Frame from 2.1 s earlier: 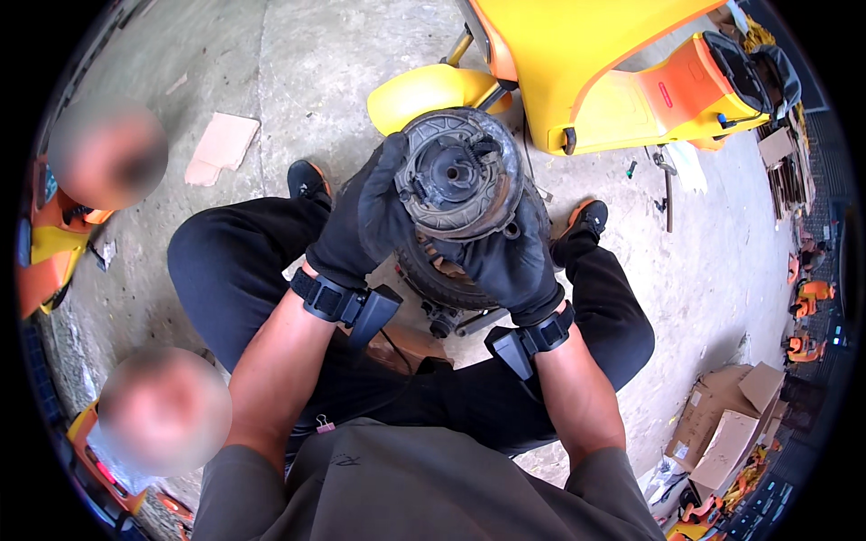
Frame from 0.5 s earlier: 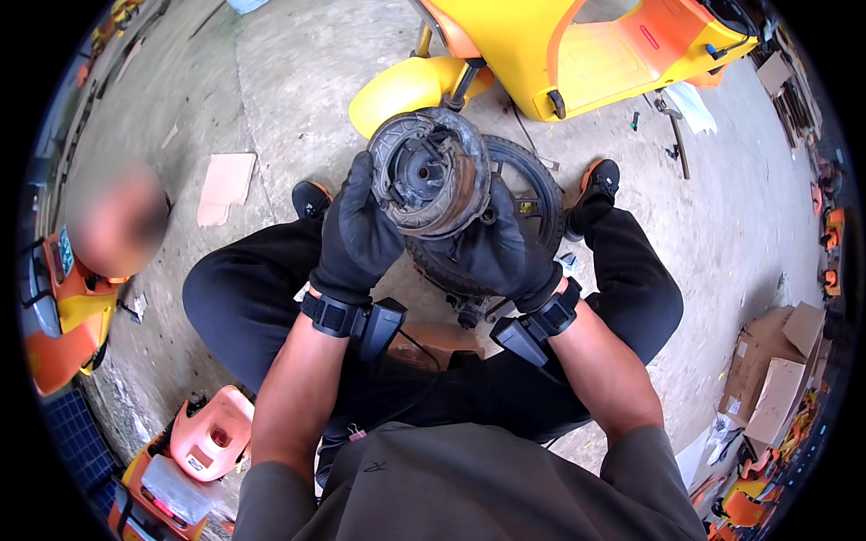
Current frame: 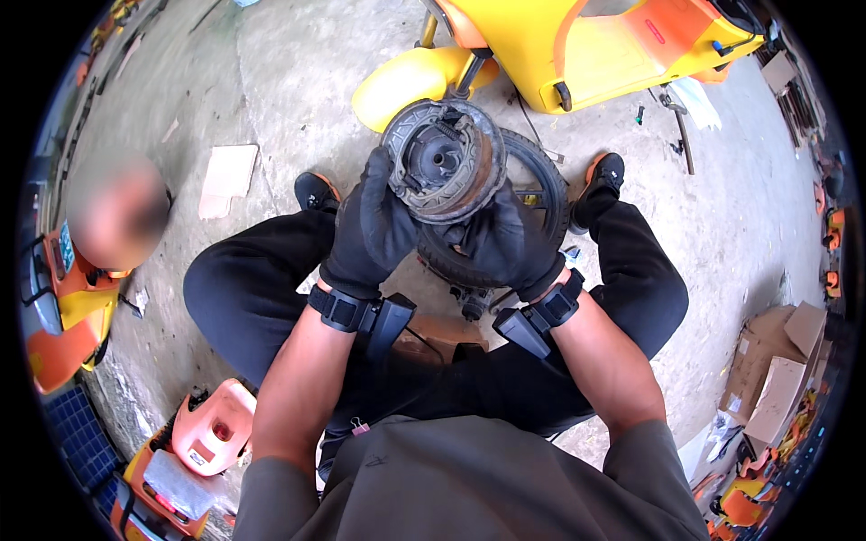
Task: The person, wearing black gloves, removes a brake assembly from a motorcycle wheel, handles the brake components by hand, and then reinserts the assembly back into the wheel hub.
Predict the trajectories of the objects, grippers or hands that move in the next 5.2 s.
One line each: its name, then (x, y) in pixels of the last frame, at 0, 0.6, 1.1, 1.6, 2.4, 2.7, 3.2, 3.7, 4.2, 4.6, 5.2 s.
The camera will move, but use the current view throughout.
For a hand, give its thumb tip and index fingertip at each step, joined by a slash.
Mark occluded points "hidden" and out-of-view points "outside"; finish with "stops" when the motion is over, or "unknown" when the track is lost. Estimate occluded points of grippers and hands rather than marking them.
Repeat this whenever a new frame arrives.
round dark metal drum brake assembly: (444, 160) (422, 145) (445, 158) (465, 165) (503, 175) (489, 193) (488, 212) (513, 211) (520, 209) stops
left hand: (391, 170)/(403, 143) (395, 194)/(391, 149) (423, 217)/(430, 180) (418, 227)/(436, 192) (414, 223)/(428, 179) (422, 227)/(432, 182) (403, 222)/(424, 177) (405, 213)/(419, 175) (412, 199)/(421, 176) (402, 188)/(407, 163) (386, 181)/(390, 143)
right hand: (487, 178)/(448, 157) (489, 169)/(462, 173) (466, 201)/(459, 178) (492, 183)/(482, 163) (517, 176)/(517, 164) (497, 193)/(496, 173) (486, 212)/(497, 204) (506, 221)/(523, 209) (512, 217)/(530, 205) (519, 212)/(532, 206) (520, 212)/(529, 206)

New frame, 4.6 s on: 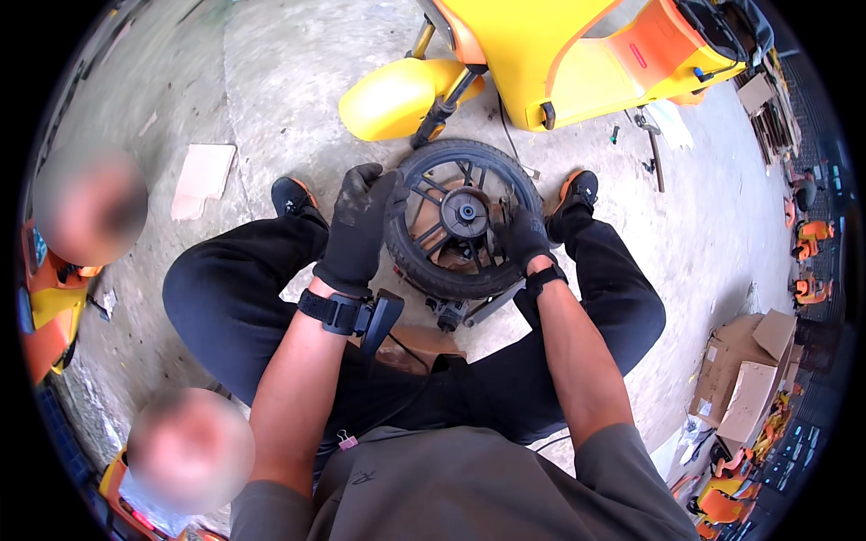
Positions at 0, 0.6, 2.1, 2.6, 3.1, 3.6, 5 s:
round dark metal drum brake assembly: (502, 220) (504, 220) (481, 199) (466, 212) stops
left hand: (391, 196)/(398, 171) (380, 188)/(387, 150) (532, 309)/(520, 287) (528, 311)/(516, 290) (517, 313)/(514, 285) (512, 312)/(511, 283) (506, 312)/(505, 285)
right hand: (497, 225)/(509, 219) (499, 225)/(507, 220) (482, 214)/(487, 197) (484, 228)/(473, 215) (491, 221)/(495, 215) (480, 215)/(501, 206) (457, 222)/(477, 197)

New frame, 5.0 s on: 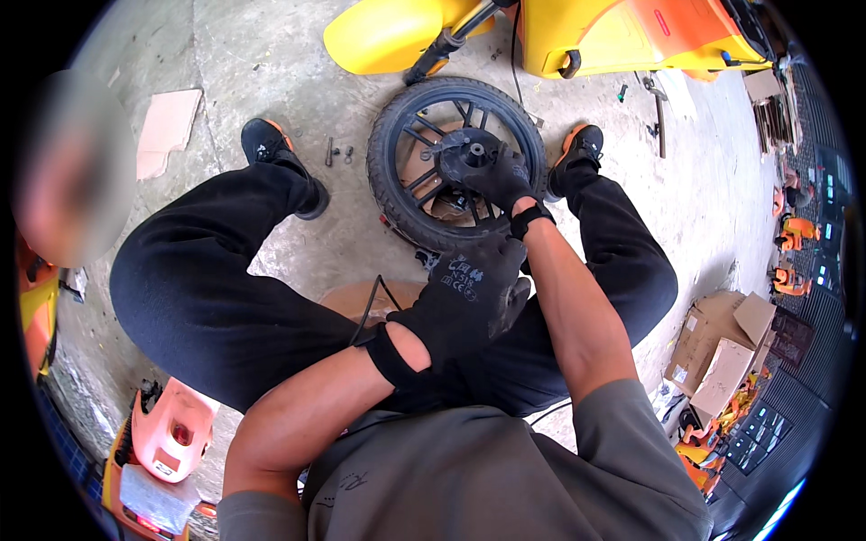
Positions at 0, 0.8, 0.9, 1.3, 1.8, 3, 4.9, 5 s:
right hand: (456, 170)/(477, 143) (468, 182)/(487, 140) (468, 182)/(484, 141) (469, 177)/(485, 137) (473, 179)/(494, 136) (472, 173)/(495, 160) (472, 172)/(486, 176) (472, 172)/(486, 177)

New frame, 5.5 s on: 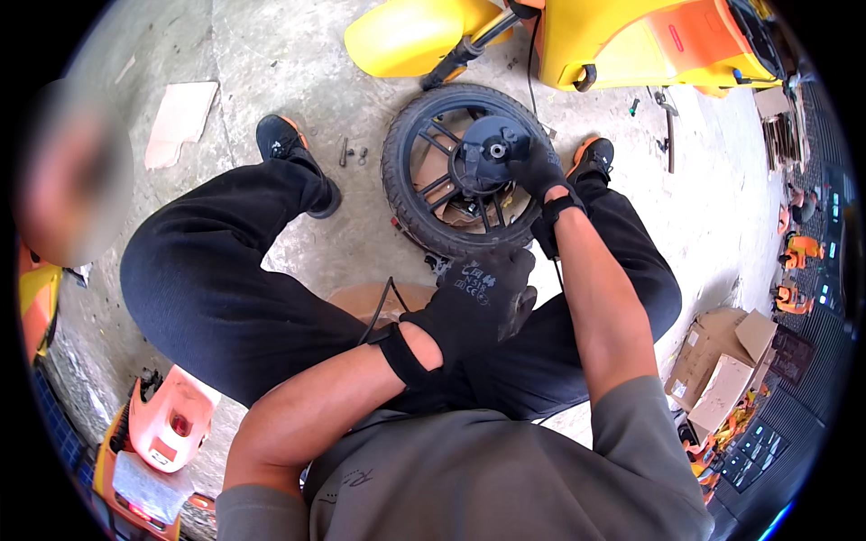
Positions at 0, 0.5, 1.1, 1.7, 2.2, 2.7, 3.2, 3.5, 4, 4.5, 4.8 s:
round dark metal drum brake assembly: (492, 151) (477, 164) (474, 163) (474, 165) (471, 165) (475, 166) (474, 165) (472, 165) (471, 163) (466, 162) (464, 167)
left hand: (528, 292)/(521, 267) (521, 285)/(510, 264) (514, 282)/(504, 264) (514, 284)/(505, 262) (511, 284)/(503, 263) (515, 283)/(510, 256) (514, 284)/(504, 262) (513, 283)/(505, 260) (475, 207)/(461, 192) (445, 179)/(424, 174) (454, 180)/(443, 178)
right hand: (510, 163)/(522, 144) (503, 148)/(486, 129) (496, 144)/(483, 127) (501, 150)/(497, 141) (493, 158)/(496, 143) (497, 166)/(505, 160) (496, 167)/(503, 160) (496, 166)/(498, 158) (499, 153)/(494, 157) (487, 157)/(486, 151) (488, 165)/(488, 158)

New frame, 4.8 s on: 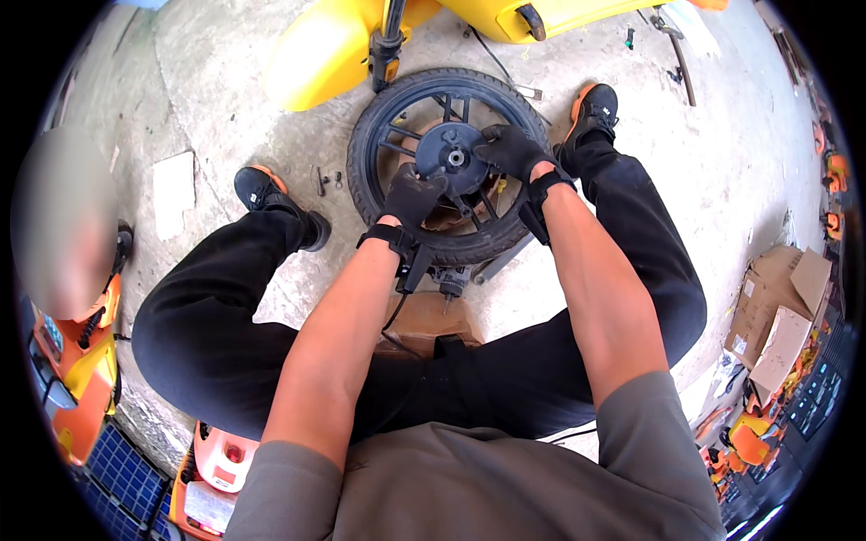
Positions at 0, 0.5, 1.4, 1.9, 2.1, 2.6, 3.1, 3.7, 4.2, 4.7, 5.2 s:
left hand: (442, 177)/(433, 176) (438, 173)/(423, 169) (440, 175)/(426, 171) (447, 186)/(419, 178) (452, 197)/(447, 208) (459, 201)/(462, 214) (439, 168)/(418, 142) (437, 167)/(432, 138) (440, 169)/(433, 137) (440, 170)/(430, 136) (450, 201)/(444, 154)
right hand: (476, 151)/(479, 141) (473, 150)/(478, 141) (483, 156)/(490, 143) (501, 135)/(508, 128) (495, 136)/(498, 123) (477, 161)/(484, 140) (458, 217)/(473, 142) (456, 207)/(470, 148) (455, 218)/(470, 147) (456, 212)/(474, 149) (512, 145)/(514, 135)

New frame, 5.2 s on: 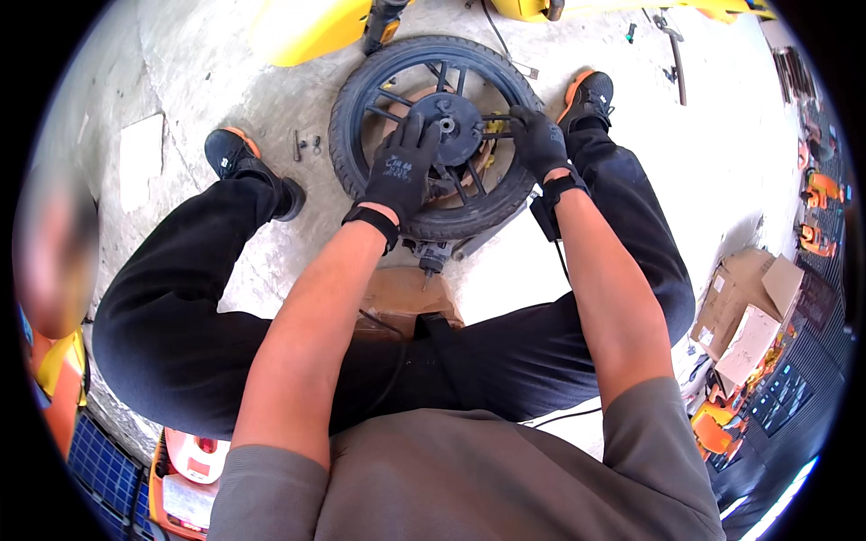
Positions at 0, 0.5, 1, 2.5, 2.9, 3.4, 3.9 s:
left hand: (437, 173)/(436, 124) (443, 182)/(431, 121) (435, 182)/(433, 117) (441, 151)/(434, 152) (434, 151)/(430, 161) (436, 156)/(428, 156) (430, 152)/(421, 156)
right hand: (506, 121)/(507, 111) (468, 133)/(465, 110) (468, 136)/(468, 120) (465, 139)/(457, 115) stops

